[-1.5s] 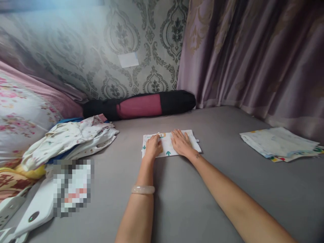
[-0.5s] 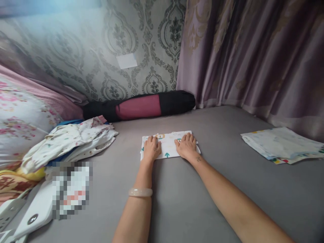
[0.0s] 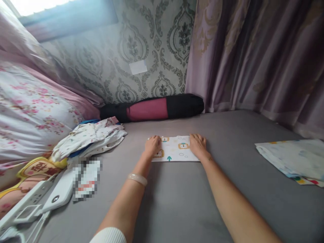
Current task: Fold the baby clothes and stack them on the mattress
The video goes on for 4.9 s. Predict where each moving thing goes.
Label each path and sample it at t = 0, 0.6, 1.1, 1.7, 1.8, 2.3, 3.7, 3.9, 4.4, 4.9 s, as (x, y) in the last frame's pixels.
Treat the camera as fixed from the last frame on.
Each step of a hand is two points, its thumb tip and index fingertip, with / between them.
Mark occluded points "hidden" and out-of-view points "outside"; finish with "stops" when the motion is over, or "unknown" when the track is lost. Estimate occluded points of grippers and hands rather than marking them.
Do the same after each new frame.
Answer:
white lion-print baby garment: (176, 148) (172, 149) (173, 146) (174, 127) (174, 132) (174, 145) (174, 150) stops
left hand: (159, 141)/(160, 140) (157, 141)/(158, 141) (154, 137)/(155, 136) (152, 123)/(156, 122) (151, 128)/(157, 127) (150, 151)/(159, 149) (173, 148)/(171, 140) (173, 147)/(171, 141) (174, 148)/(173, 141) (171, 146)/(166, 140)
right hand: (192, 139)/(190, 137) (191, 138)/(187, 136) (191, 134)/(187, 134) (198, 125)/(192, 123) (198, 128)/(192, 127) (199, 148)/(188, 147) (175, 148)/(172, 139) (175, 148)/(173, 140) (177, 148)/(175, 141) (181, 146)/(179, 140)

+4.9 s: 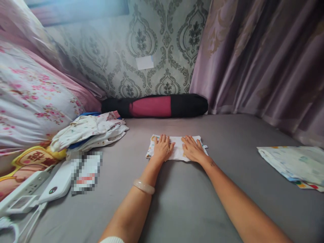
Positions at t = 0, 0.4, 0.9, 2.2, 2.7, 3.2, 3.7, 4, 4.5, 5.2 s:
left hand: (174, 144)/(169, 138) (173, 144)/(168, 139) (167, 144)/(163, 140) (165, 143)/(162, 140) (164, 142)/(162, 139) (165, 143)/(163, 139) (173, 146)/(172, 142) (166, 142)/(167, 139) (148, 135)/(150, 136) (143, 136)/(143, 137)
right hand: (184, 145)/(182, 139) (184, 146)/(182, 139) (187, 144)/(188, 138) (187, 143)/(190, 137) (183, 142)/(186, 137) (181, 145)/(182, 139) (176, 146)/(177, 139) (173, 144)/(174, 138) (167, 145)/(170, 139) (158, 145)/(161, 139)

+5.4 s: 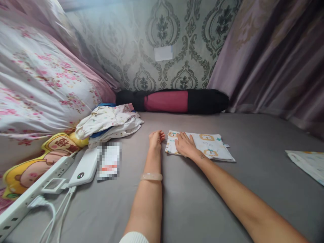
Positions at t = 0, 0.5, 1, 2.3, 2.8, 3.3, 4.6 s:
right hand: (176, 140)/(177, 134) (170, 140)/(171, 134) (166, 139)/(168, 133) (180, 140)/(182, 134) (186, 138)/(188, 133) (189, 140)/(190, 135) (201, 141)/(201, 136)

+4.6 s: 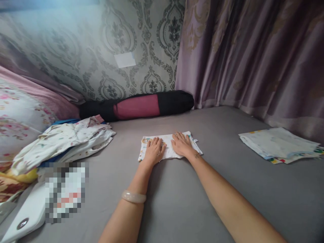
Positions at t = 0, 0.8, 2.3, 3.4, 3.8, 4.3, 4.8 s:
white lion-print baby garment: (170, 146) (170, 146) (170, 146) (168, 146) (168, 146) (170, 147) (183, 144)
left hand: (165, 145)/(163, 141) (158, 143)/(155, 140) (151, 139)/(151, 136) (142, 143)/(141, 149) (145, 143)/(142, 147) (150, 142)/(145, 146) (166, 136)/(158, 138)
right hand: (173, 140)/(173, 135) (179, 137)/(182, 132) (160, 146)/(161, 138) (197, 135)/(196, 139) (192, 136)/(194, 142) (190, 141)/(192, 143) (205, 140)/(204, 141)

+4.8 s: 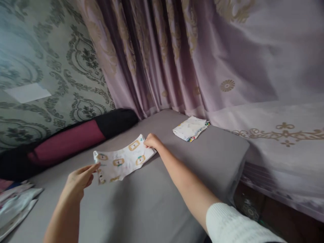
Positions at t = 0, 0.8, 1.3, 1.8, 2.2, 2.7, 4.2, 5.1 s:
white lion-print baby garment: (123, 161) (180, 129) (187, 125) (187, 126) (186, 127) (186, 129) (188, 126) (188, 126)
left hand: (102, 163)/(99, 168) (166, 129)/(163, 135) unknown
right hand: (147, 147)/(146, 148) (190, 119)/(190, 119) (194, 114)/(195, 114) (193, 116)/(195, 116) (192, 118)/(194, 117) (192, 120)/(194, 118) (178, 127)/(181, 124) (174, 133)/(175, 128)

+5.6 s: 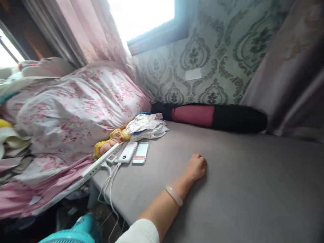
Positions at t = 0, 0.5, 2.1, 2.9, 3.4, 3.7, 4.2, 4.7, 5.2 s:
cream baby garment with small dots: (142, 126) (142, 126) (143, 123) (151, 120) (167, 117) (184, 123) (190, 130) (212, 145) (215, 147)
left hand: (205, 163)/(208, 163) (204, 163)/(207, 163) (136, 126)/(135, 124) (156, 107)/(154, 107) (168, 93)/(166, 91) (182, 96)/(181, 94) (203, 106)/(201, 107) (231, 124)/(230, 126) (232, 121)/(230, 123)

